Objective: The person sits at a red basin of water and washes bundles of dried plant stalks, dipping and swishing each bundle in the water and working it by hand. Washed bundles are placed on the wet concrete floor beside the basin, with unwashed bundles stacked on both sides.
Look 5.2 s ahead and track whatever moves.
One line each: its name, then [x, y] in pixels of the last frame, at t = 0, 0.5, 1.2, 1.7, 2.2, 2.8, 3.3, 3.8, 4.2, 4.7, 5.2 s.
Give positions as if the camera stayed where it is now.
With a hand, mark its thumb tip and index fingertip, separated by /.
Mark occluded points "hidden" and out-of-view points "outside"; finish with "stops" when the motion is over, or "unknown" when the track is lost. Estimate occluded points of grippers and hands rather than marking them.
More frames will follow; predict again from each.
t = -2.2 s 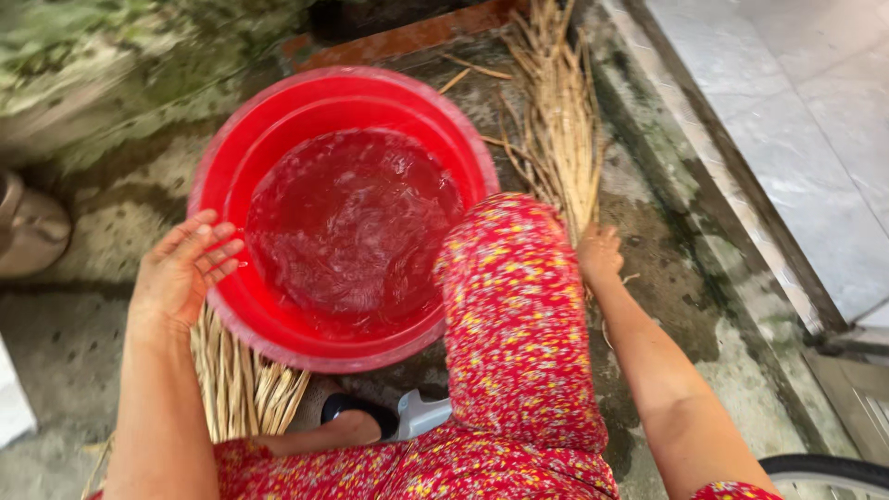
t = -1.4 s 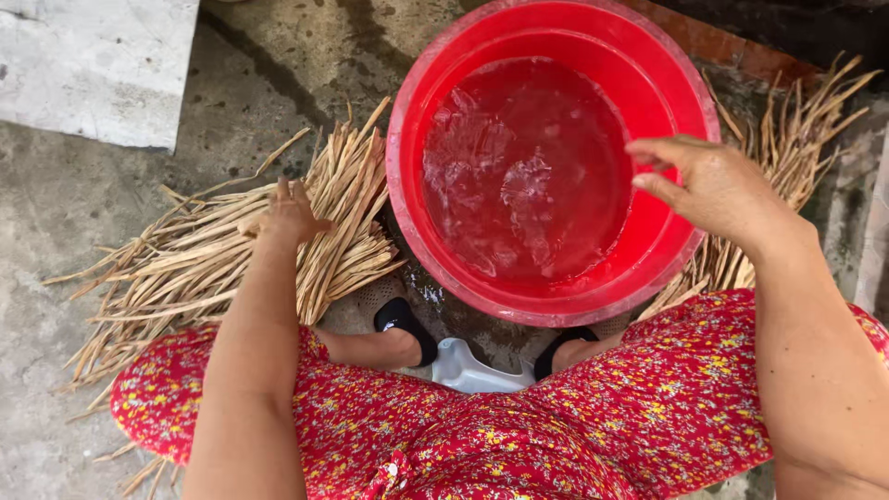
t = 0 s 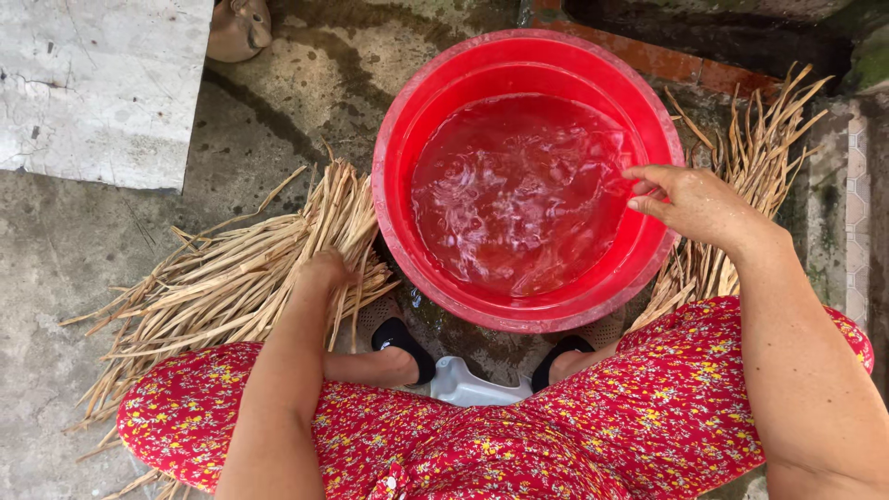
bundle of dried plant stalks: [331, 250] [312, 235] [337, 191] [444, 262] [671, 44] [504, 139] [480, 147] [515, 171] [561, 157] [517, 178] [541, 198]
left hand: [359, 279]/[329, 250] [320, 238]/[312, 239] [358, 218]/[349, 209] [441, 292]/[451, 266] [329, 282]/[315, 250] [374, 242]/[356, 217] [413, 248]/[403, 219] [438, 256]/[431, 232] [443, 260]/[438, 237] [467, 202]/[457, 202] [507, 263]/[493, 277]
right hand: [631, 205]/[627, 172] [636, 208]/[633, 174] [591, 197]/[592, 147] [487, 247]/[479, 233] [656, 113]/[665, 104] [523, 215]/[549, 205] [496, 236]/[500, 231] [475, 252]/[476, 244] [507, 251]/[513, 246] [468, 205]/[460, 207] [534, 188]/[530, 189]

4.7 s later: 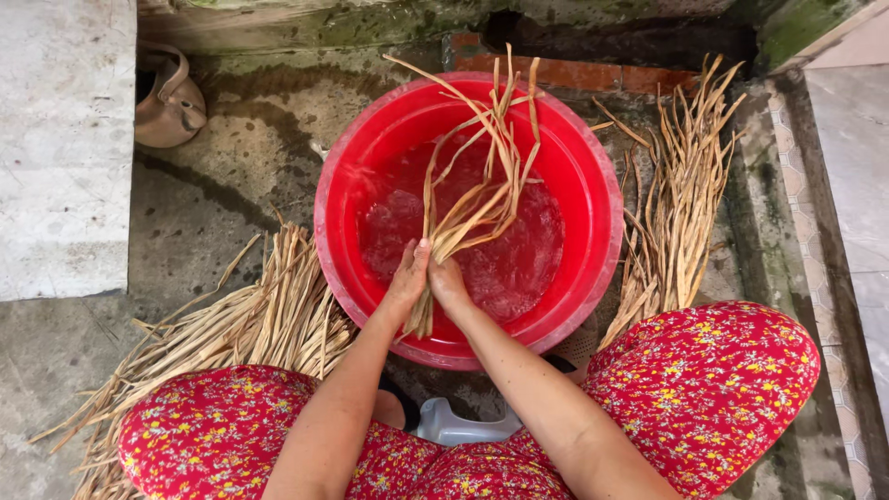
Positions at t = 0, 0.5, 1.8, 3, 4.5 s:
bundle of dried plant stalks: [469, 208] [495, 225] [464, 200] [452, 198] [448, 187]
left hand: [422, 242]/[417, 241] [469, 296]/[461, 311] [414, 283]/[432, 278] [475, 266]/[458, 261] [462, 270]/[461, 270]
right hand: [426, 243]/[421, 245] [489, 214]/[486, 215] [606, 162]/[552, 153] [453, 301]/[450, 300] [450, 271]/[456, 277]

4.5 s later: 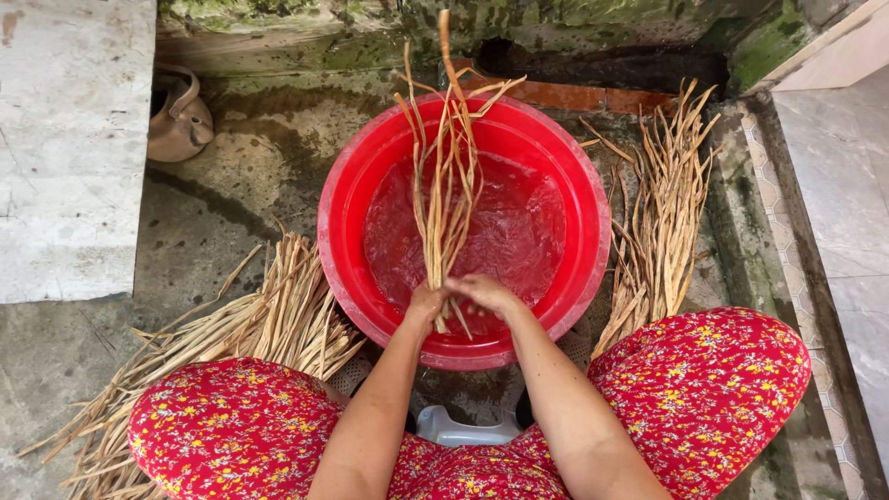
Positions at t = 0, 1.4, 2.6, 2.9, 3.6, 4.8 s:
bundle of dried plant stalks: [444, 201] [487, 257] [480, 266] [422, 191] [413, 200] [414, 247]
left hand: [458, 281]/[457, 281] [472, 372]/[468, 391] [435, 339]/[441, 360] [441, 286]/[437, 299] [453, 306]/[443, 307] [428, 250]/[426, 251]
right hand: [447, 282]/[452, 288] [477, 231]/[477, 237] [522, 207]/[505, 208] [506, 241]/[508, 241] [456, 288]/[456, 286] [490, 324]/[495, 323]

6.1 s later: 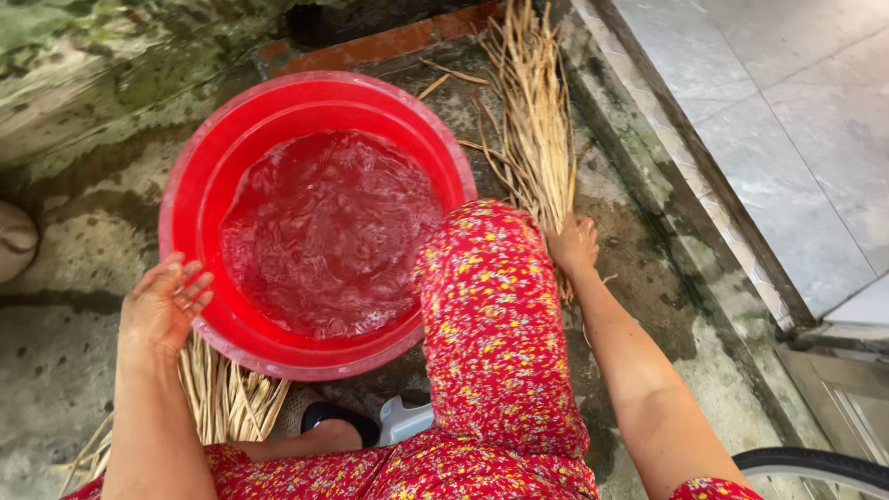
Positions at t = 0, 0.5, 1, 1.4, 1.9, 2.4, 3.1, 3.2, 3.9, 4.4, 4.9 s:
bundle of dried plant stalks: [550, 153] [534, 112] hidden hidden hidden hidden hidden hidden hidden hidden hidden
bundle of dried plant stalks: hidden hidden [217, 386] [212, 378] [130, 371] [167, 336] [238, 147] [292, 97] [393, 137] [338, 180] [325, 219]
left hand: [175, 263]/[177, 254] [112, 345]/[100, 339] [261, 383]/[195, 379] [232, 379]/[198, 376] [157, 374]/[152, 370] [189, 360]/[193, 343] [67, 341]/[40, 334] [70, 328]/[66, 320] [268, 310]/[265, 299] [347, 314]/[342, 305] [363, 276]/[360, 295]
right hand: [546, 230]/[566, 217] [538, 70]/[536, 54] [406, 191]/[383, 159] [439, 182]/[424, 154] [418, 191]/[398, 163] [276, 315]/[188, 292] [329, 216]/[327, 209] [341, 198]/[341, 189] [415, 205]/[423, 204] [395, 254]/[401, 257] [359, 322]/[368, 327]

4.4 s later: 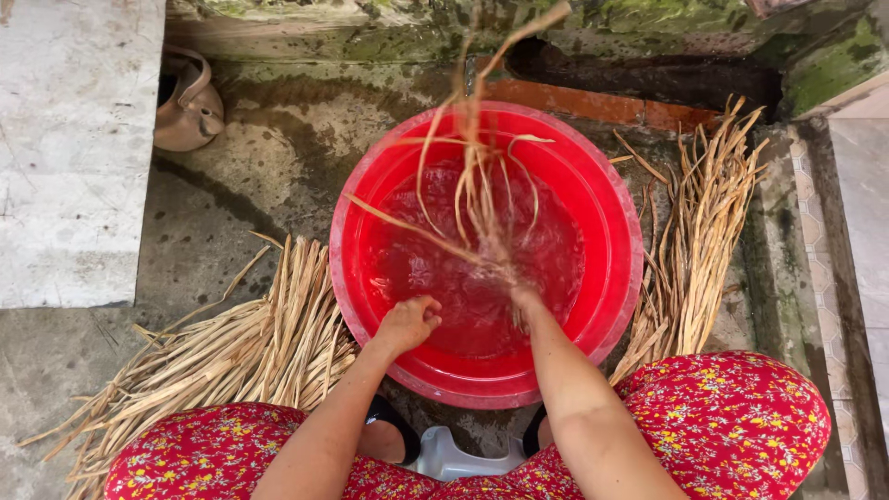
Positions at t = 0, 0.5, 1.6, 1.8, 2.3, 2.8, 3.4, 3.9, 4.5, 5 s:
bundle of dried plant stalks: [479, 194] [453, 223] [486, 272] [477, 274] [465, 257] [387, 148] [433, 208] [457, 234] [481, 255] [444, 229]
left hand: [438, 320]/[435, 308] [462, 291]/[445, 303] [444, 324]/[442, 339] [431, 320]/[435, 334] [426, 311]/[426, 330] [374, 229]/[366, 219] [410, 273]/[388, 275] [442, 319]/[436, 313] [484, 327]/[465, 333] [414, 287]/[428, 293]
right hand: [494, 284]/[497, 288] [435, 328]/[440, 336] [502, 230]/[498, 232] [551, 217]/[529, 216] [456, 242]/[451, 245] [538, 227]/[513, 226] [508, 263]/[526, 252] [467, 286]/[481, 277] [459, 268]/[458, 269] [551, 208]/[524, 212]

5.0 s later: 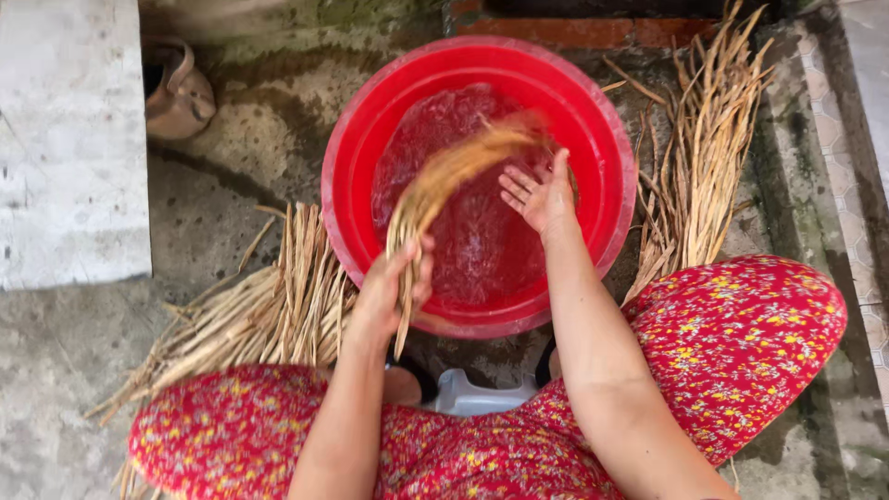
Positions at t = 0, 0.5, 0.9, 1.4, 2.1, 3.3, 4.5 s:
bundle of dried plant stalks: [438, 181] [409, 165] [407, 169] [398, 173] [414, 176] [474, 190] [480, 217]
left hand: [413, 243]/[429, 248] [425, 214]/[443, 207] [439, 224]/[445, 216] [429, 220]/[438, 211] [444, 235]/[457, 229] [462, 259]/[456, 251] [524, 296]/[514, 296]
right hand: [552, 152]/[525, 161] [445, 275]/[446, 273] [451, 259]/[459, 250] [450, 265]/[455, 268] [458, 244]/[455, 249] [571, 153]/[541, 156] [478, 252]/[479, 256]

